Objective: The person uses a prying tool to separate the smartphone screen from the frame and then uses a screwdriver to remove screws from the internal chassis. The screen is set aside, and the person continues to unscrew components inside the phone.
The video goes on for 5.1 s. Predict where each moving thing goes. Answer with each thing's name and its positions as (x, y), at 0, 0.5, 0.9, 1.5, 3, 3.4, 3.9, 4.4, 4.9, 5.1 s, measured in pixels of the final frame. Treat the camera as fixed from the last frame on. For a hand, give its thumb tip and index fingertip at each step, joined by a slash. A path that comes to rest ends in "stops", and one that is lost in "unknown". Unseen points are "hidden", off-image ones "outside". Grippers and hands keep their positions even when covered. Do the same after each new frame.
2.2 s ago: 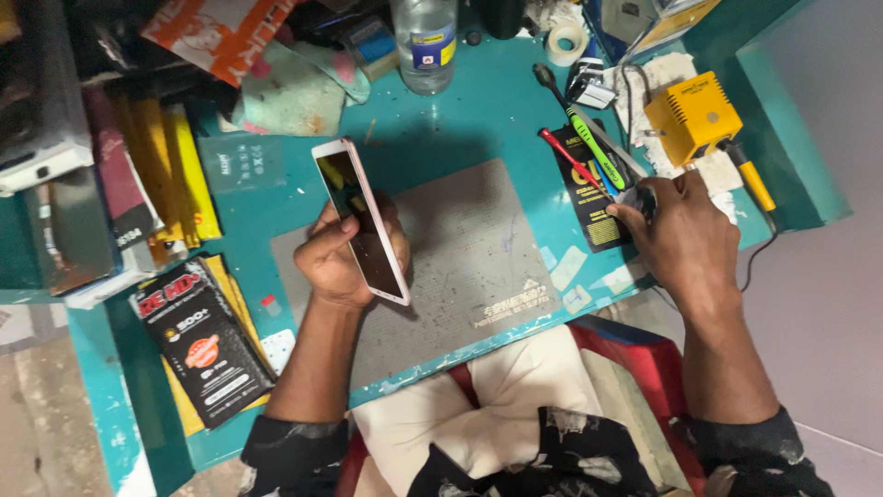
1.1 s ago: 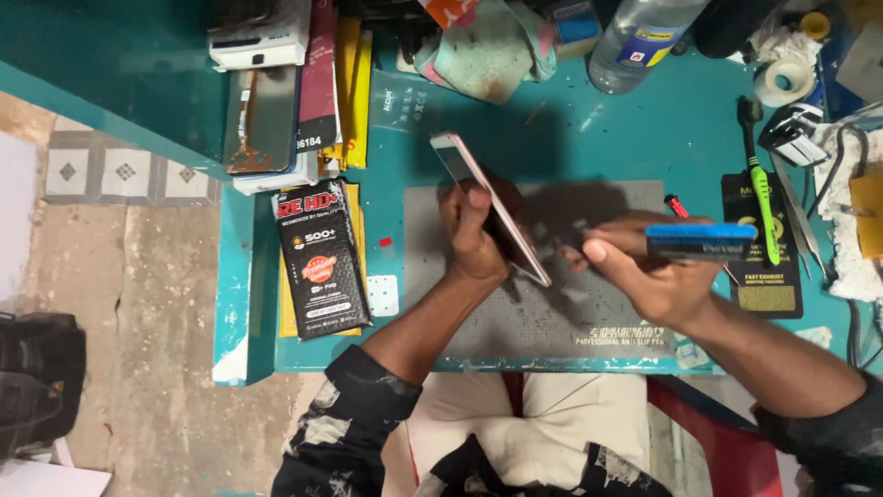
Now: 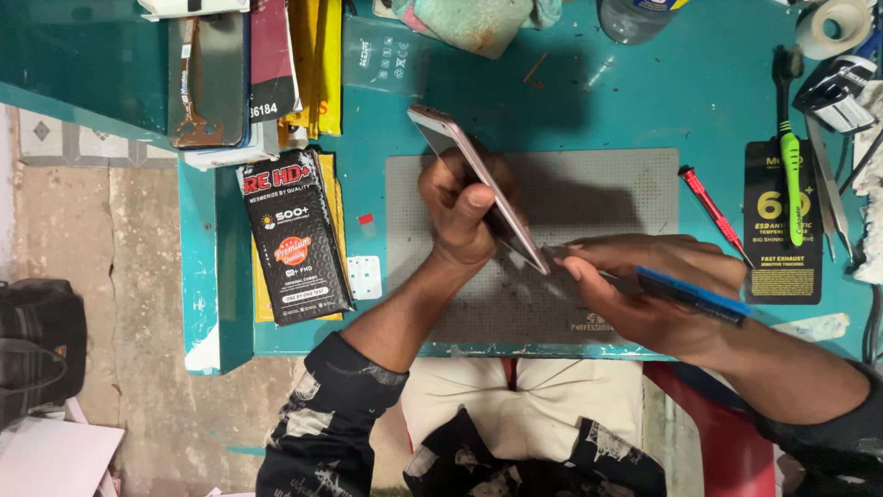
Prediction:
white and rose-gold smartphone: (480, 189) (480, 189) (477, 189) (473, 189) (473, 192) (465, 210) (455, 214) (454, 200) (461, 187) (462, 186)
flat prying tool with blue and black handle: (665, 289) (665, 292) (679, 291) (672, 288) (653, 305) (611, 362) (599, 369) (628, 316) (644, 296) (643, 302)
left hand: (480, 191)/(493, 186) (505, 198)/(500, 185) (500, 202)/(495, 188) (491, 202)/(491, 192) (478, 209)/(485, 184) (435, 228)/(478, 197) (425, 239)/(475, 198) (431, 222)/(468, 190) (437, 203)/(471, 185) (445, 199)/(478, 177)
right hand: (571, 270)/(584, 244) (562, 261)/(569, 240) (564, 264)/(564, 243) (561, 266)/(560, 245) (551, 272)/(557, 256) (532, 302)/(534, 280) (519, 305)/(527, 284) (529, 284)/(533, 264) (536, 278)/(538, 263) (538, 275)/(542, 260)

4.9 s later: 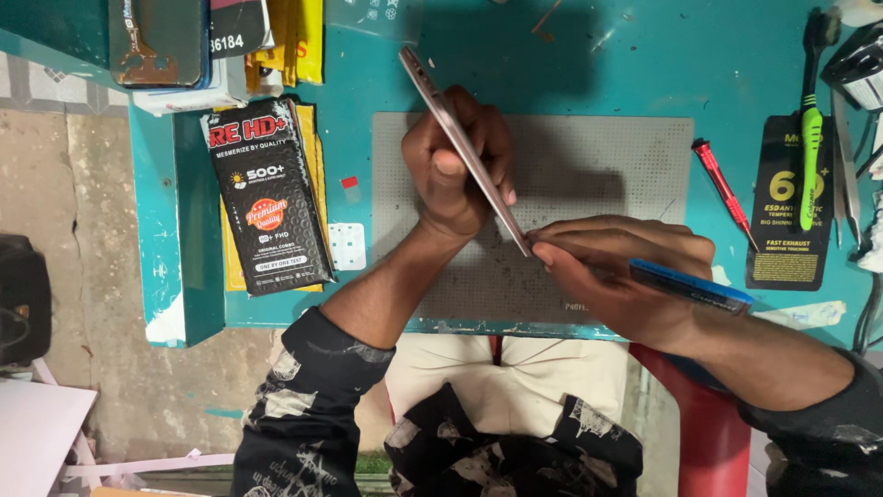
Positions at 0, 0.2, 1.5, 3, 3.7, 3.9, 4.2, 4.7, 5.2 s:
white and rose-gold smartphone: (465, 149) (466, 148) (481, 127) (484, 117) (496, 116) (499, 115) (494, 110) (491, 98) (502, 97)
flat prying tool with blue and black handle: (665, 282) (661, 288) (669, 215) (660, 170) (629, 149) (627, 147) (641, 132) (671, 137) (695, 118)
red precision screwdriver: (724, 191) (724, 191) (724, 191) (724, 191) (724, 191) (724, 191) (724, 191) (748, 222) (780, 181)
left hand: (440, 168)/(474, 147) (449, 164)/(483, 137) (474, 109)/(492, 110) (481, 86)/(495, 102) (502, 84)/(512, 99) (509, 85)/(518, 101) (499, 80)/(512, 99) (506, 74)/(512, 72) (518, 74)/(518, 73)
right hand: (544, 256)/(548, 240) (546, 252)/(553, 236) (556, 213)/(551, 208) (559, 195)/(550, 196) (561, 182)/(552, 191) (564, 181)/(553, 190) (583, 168)/(569, 182) (682, 174)/(699, 189) (593, 204)/(588, 171)

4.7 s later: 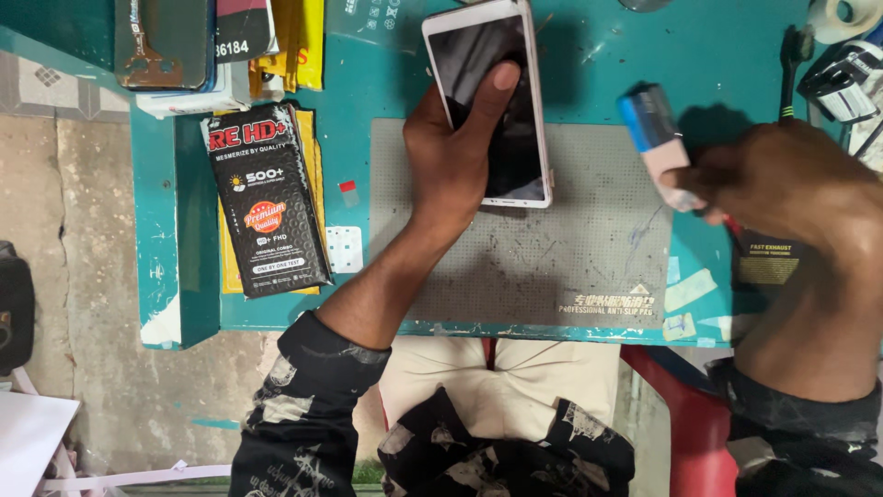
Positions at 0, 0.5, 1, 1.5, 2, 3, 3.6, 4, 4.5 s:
white and rose-gold smartphone: (490, 105) (500, 103) (516, 109) (483, 90) (471, 90) (487, 114) (488, 129) stops
flat prying tool with blue and black handle: (660, 144) (678, 127) stops
small white SIM tray: hidden hidden hidden (582, 153) (605, 199) (568, 174) stops
red precision screwdriver: (733, 225) (720, 192) stops
left hand: (505, 81)/(510, 80) (517, 82)/(515, 81) (538, 86)/(525, 84) (501, 53)/(491, 72) (455, 49)/(489, 81) (476, 79)/(499, 102) (488, 106)/(494, 120) stops
right hand: (669, 181)/(686, 196) (586, 207)/(581, 176) (566, 180)/(559, 184) (608, 154)/(604, 165) (637, 201)/(630, 190) (559, 201)/(548, 185) (556, 202)/(553, 185) stops

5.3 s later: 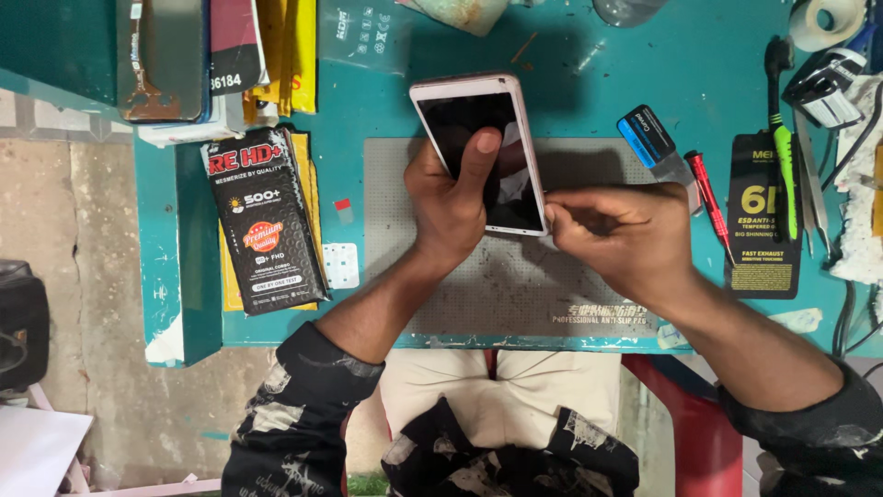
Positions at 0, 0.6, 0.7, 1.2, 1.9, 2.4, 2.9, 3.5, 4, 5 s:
white and rose-gold smartphone: (483, 155) (496, 161) (497, 162) (512, 169) (499, 158) (513, 167) (522, 181) (505, 166) (514, 170) (530, 184)
left hand: (486, 137)/(491, 143) (510, 145)/(508, 136) (509, 148)/(512, 137) (527, 157)/(524, 147) (499, 127)/(512, 133) (528, 154)/(521, 140) (542, 176)/(530, 155) (520, 149)/(513, 153) (533, 157)/(522, 148) (550, 179)/(535, 164)
right hand: (552, 212)/(550, 196) (560, 206)/(556, 193) (562, 207)/(558, 194) (568, 204)/(569, 212) (571, 214)/(567, 174) (572, 201)/(573, 183) (585, 196)/(583, 206) (567, 210)/(565, 193) (572, 205)/(572, 191) (593, 185)/(589, 188)

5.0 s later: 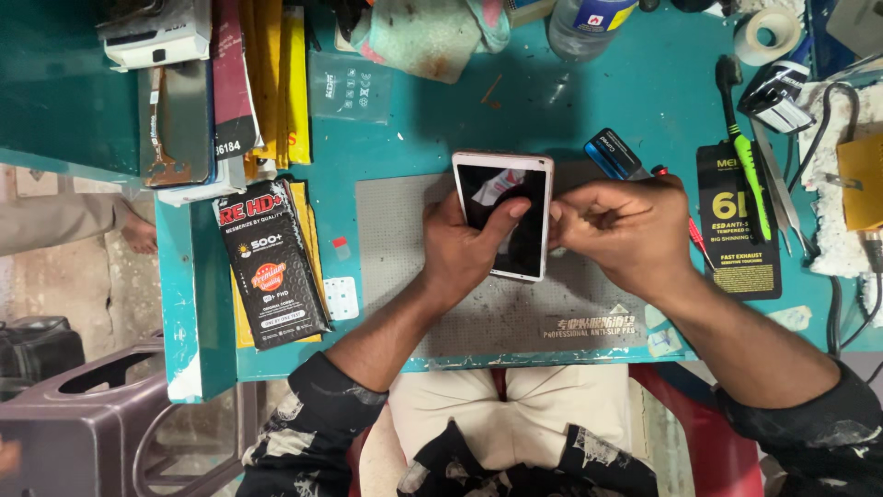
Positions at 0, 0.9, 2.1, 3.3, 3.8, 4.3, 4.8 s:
white and rose-gold smartphone: (504, 214) (522, 223) (526, 254) (521, 236) (515, 232) stops
left hand: (521, 208)/(509, 196) (543, 227)/(525, 194) (520, 252)/(480, 231) (492, 226)/(483, 226) (502, 250)/(477, 218) (509, 245)/(468, 224) (510, 245)/(468, 223)
right hand: (558, 209)/(555, 213) (580, 198)/(582, 183) (588, 246)/(579, 225) (581, 233)/(571, 217) (571, 240)/(551, 228) (564, 234)/(547, 214) (562, 231)/(549, 211)

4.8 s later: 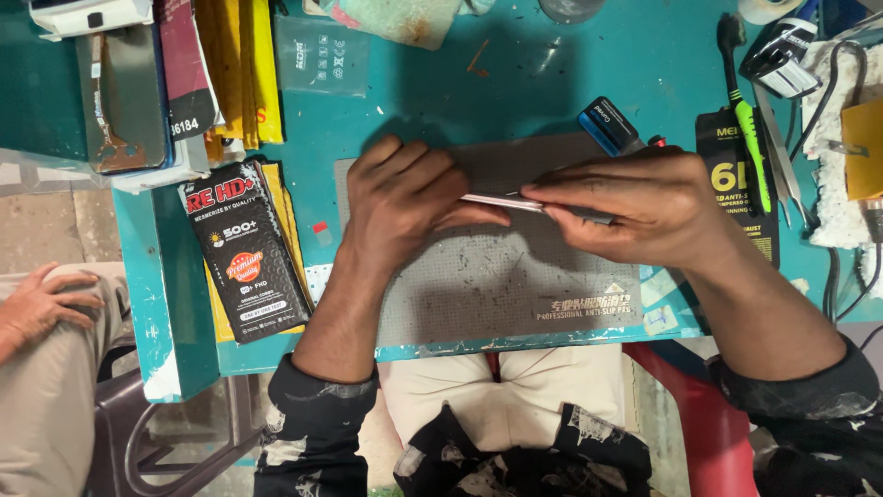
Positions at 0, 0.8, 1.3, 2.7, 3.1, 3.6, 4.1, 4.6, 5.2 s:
white and rose-gold smartphone: (502, 203) (502, 199) (500, 208) (471, 232) (435, 217) (429, 214) (423, 212) (405, 211) (433, 217)
left hand: (496, 222)/(451, 200) (498, 214)/(453, 205) (488, 222)/(455, 203) (474, 253)/(446, 220) (409, 233)/(396, 190) (411, 220)/(401, 196) (408, 218)/(401, 192) (405, 223)/(409, 184) (410, 214)/(403, 188)
right hand: (551, 207)/(538, 186) (546, 198)/(553, 182) (539, 213)/(539, 198) (523, 247)/(532, 243) (522, 238)/(524, 237) (504, 238)/(512, 238) (466, 227)/(481, 232) (421, 220)/(435, 218) (394, 216)/(406, 210)

